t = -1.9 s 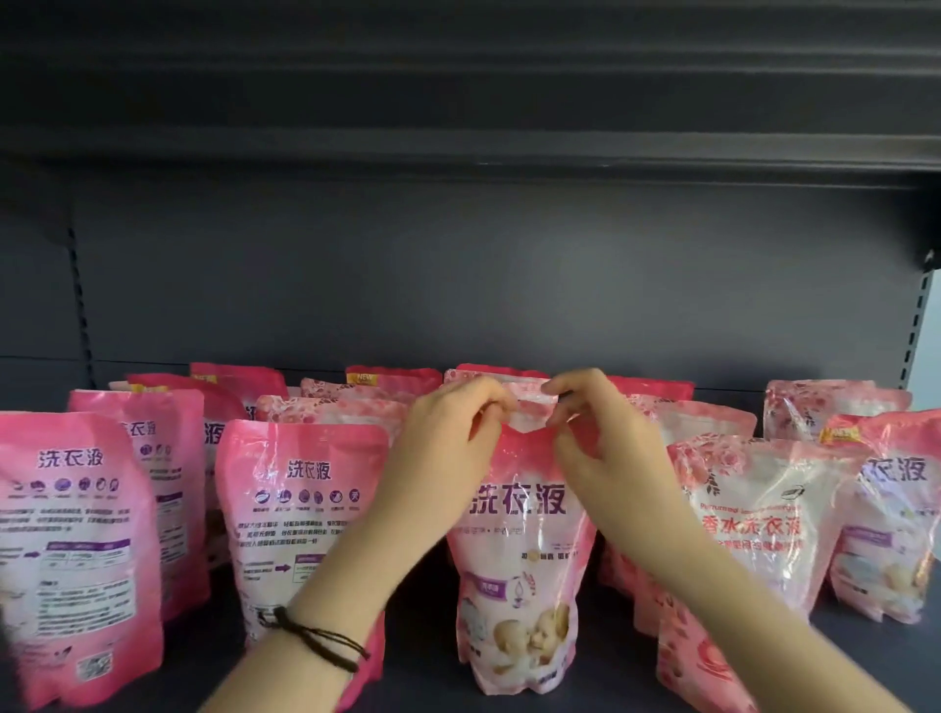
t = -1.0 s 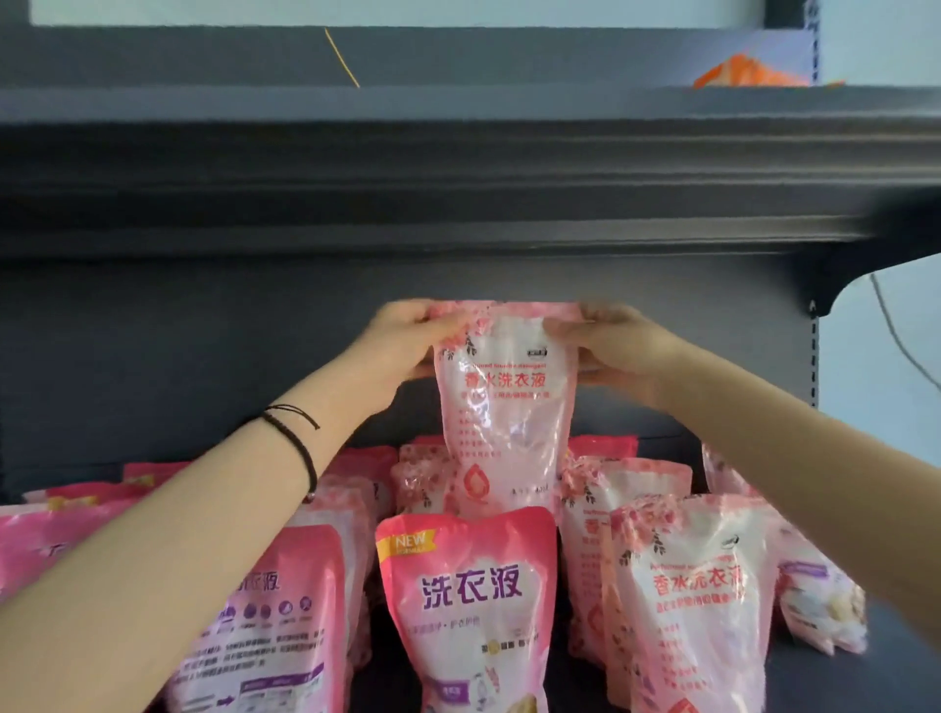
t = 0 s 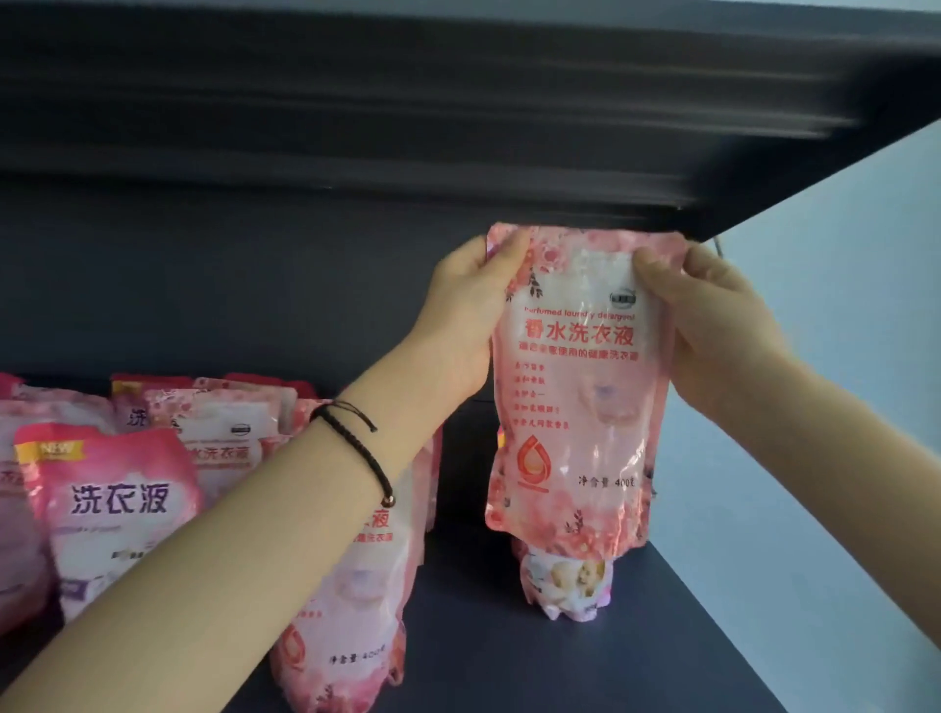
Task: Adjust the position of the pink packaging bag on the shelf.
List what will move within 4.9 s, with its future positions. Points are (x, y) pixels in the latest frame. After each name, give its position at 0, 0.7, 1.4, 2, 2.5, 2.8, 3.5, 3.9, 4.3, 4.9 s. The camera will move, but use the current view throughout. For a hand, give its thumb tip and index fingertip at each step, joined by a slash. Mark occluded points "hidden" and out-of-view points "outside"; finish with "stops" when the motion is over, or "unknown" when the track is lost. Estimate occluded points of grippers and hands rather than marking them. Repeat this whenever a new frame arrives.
light pink floral perfumed detergent pouch: (576, 390) (600, 558) stops
hot pink NEW baby detergent pouch: (566, 576) (566, 576) (562, 404) (460, 317) (96, 448) outside (126, 538) (129, 556) (114, 545) (114, 545)
light pink floral perfumed detergent pouch: (221, 434) (221, 434) (221, 434) (221, 434) (221, 434) (221, 434) (221, 434) (221, 434) (221, 434) (213, 400)
left hand: (527, 241)/(544, 252) (546, 410)/(565, 421) (528, 353)/(532, 355) (430, 223)/(413, 196) (91, 279)/(105, 277) outside (91, 415)/(94, 410) (123, 425)/(137, 416) (108, 386)/(120, 381) (187, 380)/(183, 379)
right hand: (634, 252)/(622, 258) (650, 414)/(629, 446) (602, 361)/(604, 367) (532, 167)/(524, 172) (210, 228)/(175, 237) (109, 350)/(50, 365) (204, 416)/(186, 415) (185, 432)/(160, 420) (195, 381)/(197, 376) (257, 394)/(270, 379)

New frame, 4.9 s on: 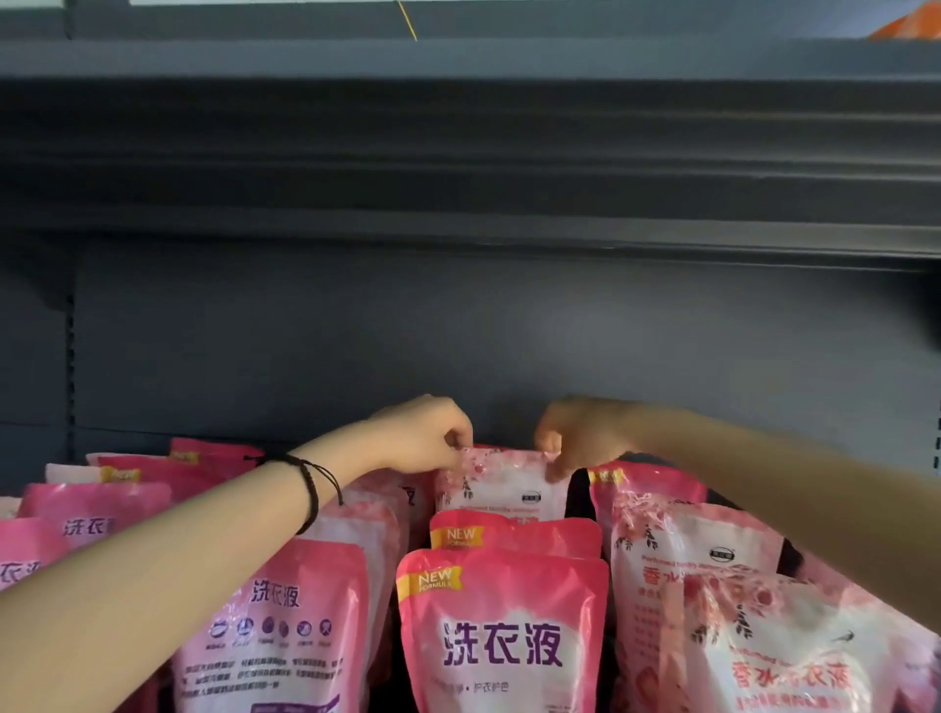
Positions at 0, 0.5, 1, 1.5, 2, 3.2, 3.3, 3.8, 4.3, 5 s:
light pink floral perfumed detergent pouch: (503, 485) (561, 384) (760, 378) outside outside outside outside outside stops
left hand: (466, 460)/(465, 460) (530, 313)/(527, 294) (742, 209)/(744, 200) outside outside outside outside outside (575, 443)/(571, 430) (464, 449)/(466, 449)
right hand: (543, 477)/(536, 456) (608, 267)/(615, 267) (839, 206)/(811, 193) outside outside outside outside outside (683, 480)/(660, 460) (545, 456)/(549, 457)

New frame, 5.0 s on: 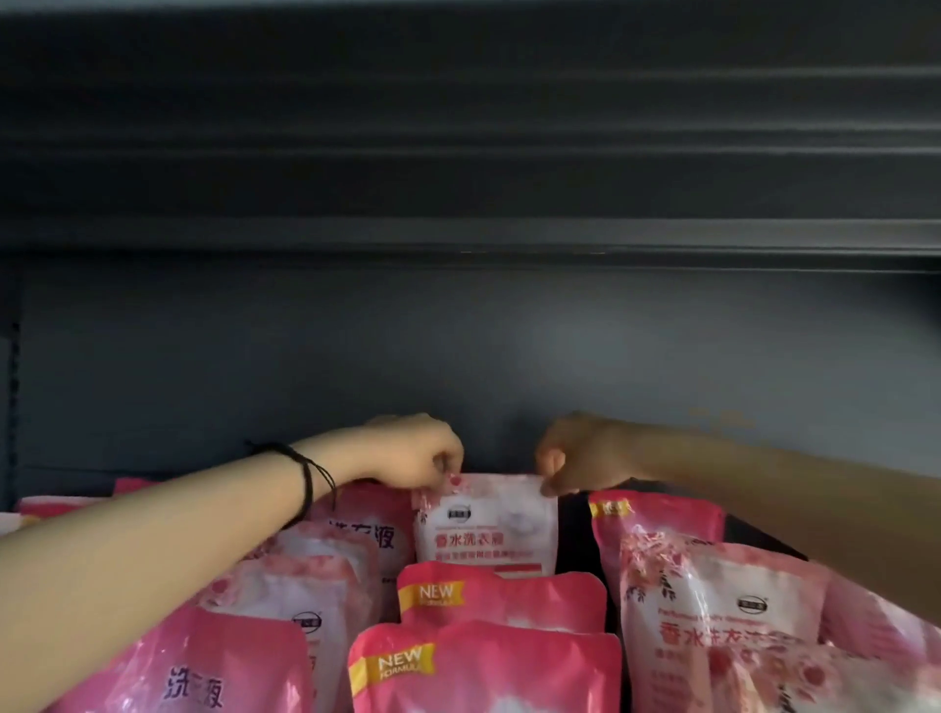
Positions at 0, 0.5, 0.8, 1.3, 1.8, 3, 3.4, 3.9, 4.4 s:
light pink floral perfumed detergent pouch: (488, 526) (556, 406) (626, 399) outside outside outside outside outside outside
left hand: (449, 485)/(451, 485) (514, 308)/(514, 312) (596, 259)/(596, 270) outside outside outside outside outside outside
right hand: (542, 491)/(546, 492) (615, 273)/(617, 276) (733, 249)/(724, 250) outside outside outside outside outside outside

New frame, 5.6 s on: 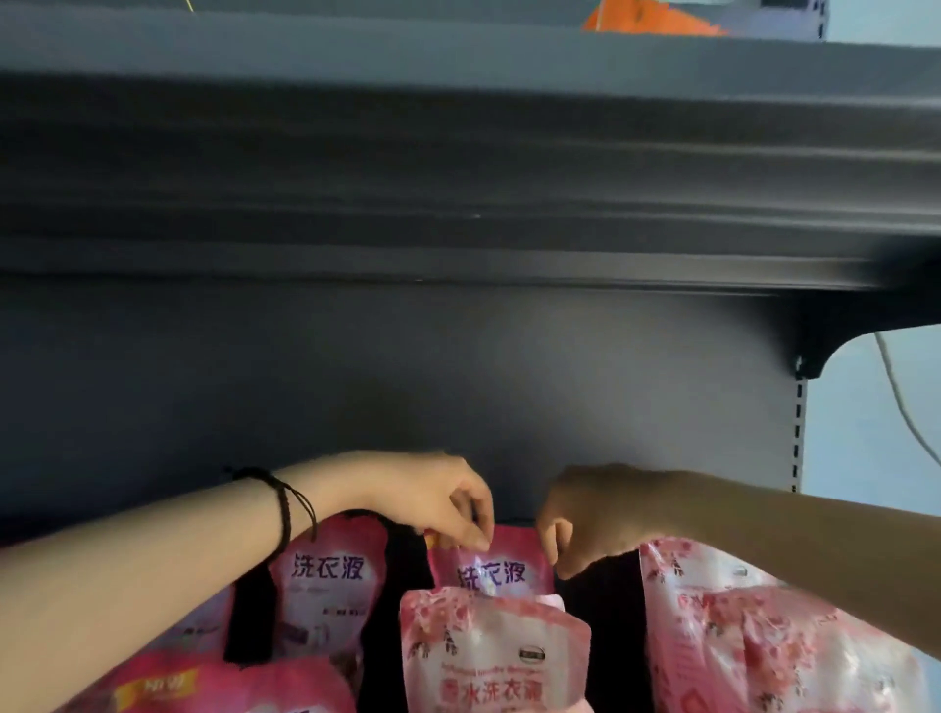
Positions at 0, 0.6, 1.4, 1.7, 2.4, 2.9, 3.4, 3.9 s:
small peach Liby pouch with lady illustration: hidden (518, 590) (447, 467) (254, 451) outside outside outside outside
left hand: (488, 547)/(487, 540) (491, 591)/(495, 579) (406, 376)/(411, 379) (189, 324)/(199, 331) outside outside outside outside
right hand: (554, 576)/(549, 565) (540, 544)/(556, 557) (477, 407)/(484, 403) (296, 363)/(303, 339) outside outside outside outside

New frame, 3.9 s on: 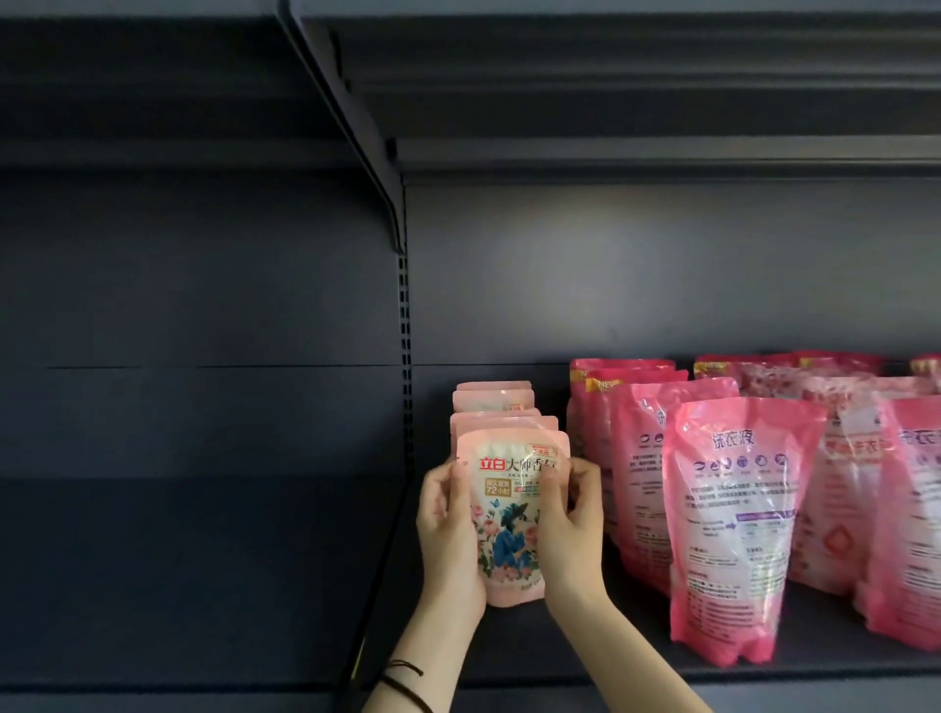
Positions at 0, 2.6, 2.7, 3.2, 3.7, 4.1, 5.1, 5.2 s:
small peach Liby pouch with lady illustration: (510, 517) hidden hidden hidden hidden hidden (623, 524) (623, 524)
small peach Liby pouch with lady illustration: hidden outside outside outside outside outside (783, 295) (721, 327)
left hand: (469, 461)/(478, 462) outside outside outside outside outside (700, 201)/(709, 192) (636, 241)/(650, 218)
right hand: (549, 465)/(546, 464) outside outside outside outside outside (787, 246)/(746, 248) (735, 274)/(696, 281)

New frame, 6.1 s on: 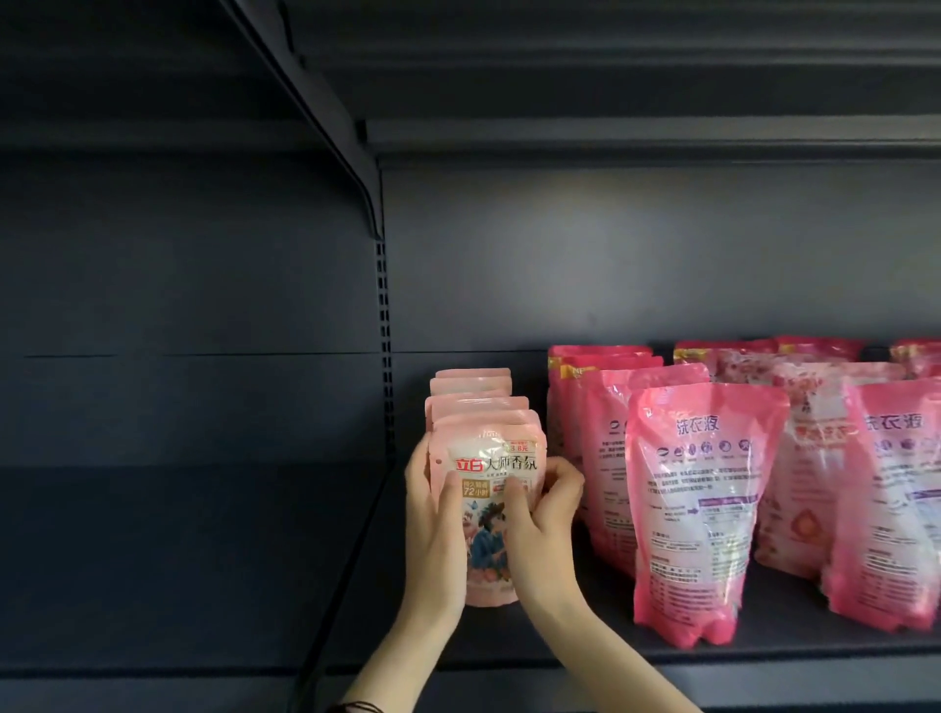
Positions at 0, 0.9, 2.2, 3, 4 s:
small peach Liby pouch with lady illustration: (488, 515) (579, 551) hidden hidden hidden
light pink floral perfumed detergent pouch: hidden hidden (832, 343) outside outside
left hand: (459, 469)/(442, 428) (819, 409)/(755, 383) (799, 296)/(790, 306) outside outside
right hand: (509, 480)/(528, 461) (845, 414)/(824, 391) (865, 296)/(887, 301) outside outside

